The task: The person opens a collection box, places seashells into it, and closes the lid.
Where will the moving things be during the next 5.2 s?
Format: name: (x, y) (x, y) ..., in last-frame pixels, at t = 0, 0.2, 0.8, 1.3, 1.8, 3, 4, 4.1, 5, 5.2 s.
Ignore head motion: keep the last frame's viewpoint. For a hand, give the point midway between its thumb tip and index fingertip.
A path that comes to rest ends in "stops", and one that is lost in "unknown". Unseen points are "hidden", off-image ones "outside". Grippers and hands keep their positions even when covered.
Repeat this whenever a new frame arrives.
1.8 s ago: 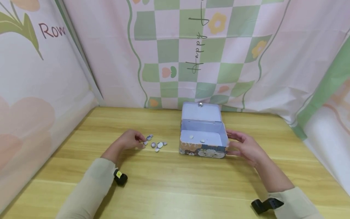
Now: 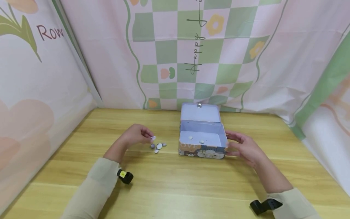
small white seashell: (153, 138) (156, 137) (165, 133) (176, 129) (190, 127) (201, 125) (202, 137) stops
left hand: (160, 139) (163, 138) (172, 134) (183, 131) (196, 129) (207, 126) (205, 121) (203, 121) (183, 124) (177, 124)

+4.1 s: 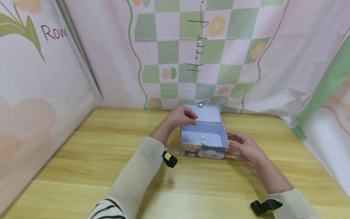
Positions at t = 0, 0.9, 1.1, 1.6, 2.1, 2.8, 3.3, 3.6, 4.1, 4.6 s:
left hand: (204, 121) (184, 124) (178, 124) (169, 127) (161, 132) (155, 138) (156, 140) (157, 139) (156, 138) (158, 134)

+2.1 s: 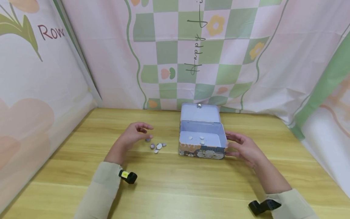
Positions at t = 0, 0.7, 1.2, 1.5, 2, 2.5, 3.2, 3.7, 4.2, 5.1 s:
small purple seashell: (148, 141) (148, 141) (148, 141) (148, 140) (147, 138) (149, 134) (159, 125) (169, 122) (179, 119) (194, 115)
left hand: (159, 132) (154, 138) (155, 140) (156, 140) (155, 138) (157, 134) (167, 127) (177, 123) (187, 121) (202, 117)

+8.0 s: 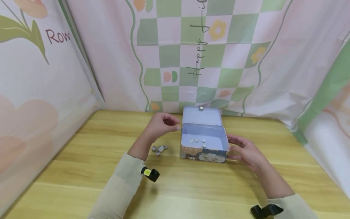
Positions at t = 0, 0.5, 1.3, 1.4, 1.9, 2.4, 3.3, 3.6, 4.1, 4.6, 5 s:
tiny gray seashell: (152, 139) (152, 139) (152, 139) (152, 139) (152, 139) (152, 139) (152, 137) (155, 132) (164, 126) (176, 122) (187, 121)
left hand: (186, 126) (174, 131) (158, 135) (157, 135) (158, 138) (159, 139) (160, 136) (163, 131) (173, 126) (184, 123) (195, 122)

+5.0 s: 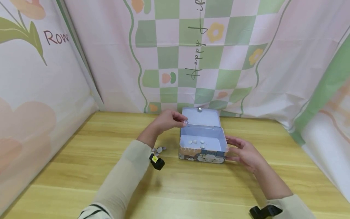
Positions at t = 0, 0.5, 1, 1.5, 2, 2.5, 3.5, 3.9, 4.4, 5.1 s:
tiny gray seashell: (186, 122) (195, 123) hidden hidden hidden hidden hidden hidden hidden hidden
round lavender-white seashell: (153, 149) (153, 149) (153, 149) (153, 149) (153, 149) (153, 149) (153, 149) (153, 149) (154, 148) (159, 140)
left hand: (194, 123) (203, 125) (201, 123) (196, 122) (182, 128) (171, 137) (160, 150) (161, 150) (162, 150) (167, 141)

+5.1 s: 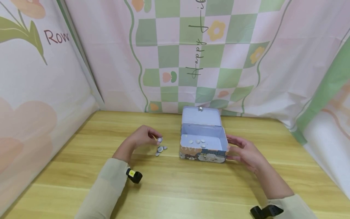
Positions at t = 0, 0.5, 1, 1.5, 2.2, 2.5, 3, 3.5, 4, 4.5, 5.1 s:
round lavender-white seashell: (160, 139) (169, 131) (181, 127) (193, 123) (196, 123) (193, 138) stops
left hand: (168, 141) (178, 133) (190, 129) (201, 125) (205, 125) (204, 125) (201, 123) (191, 127) (179, 134) (171, 141) (166, 145)

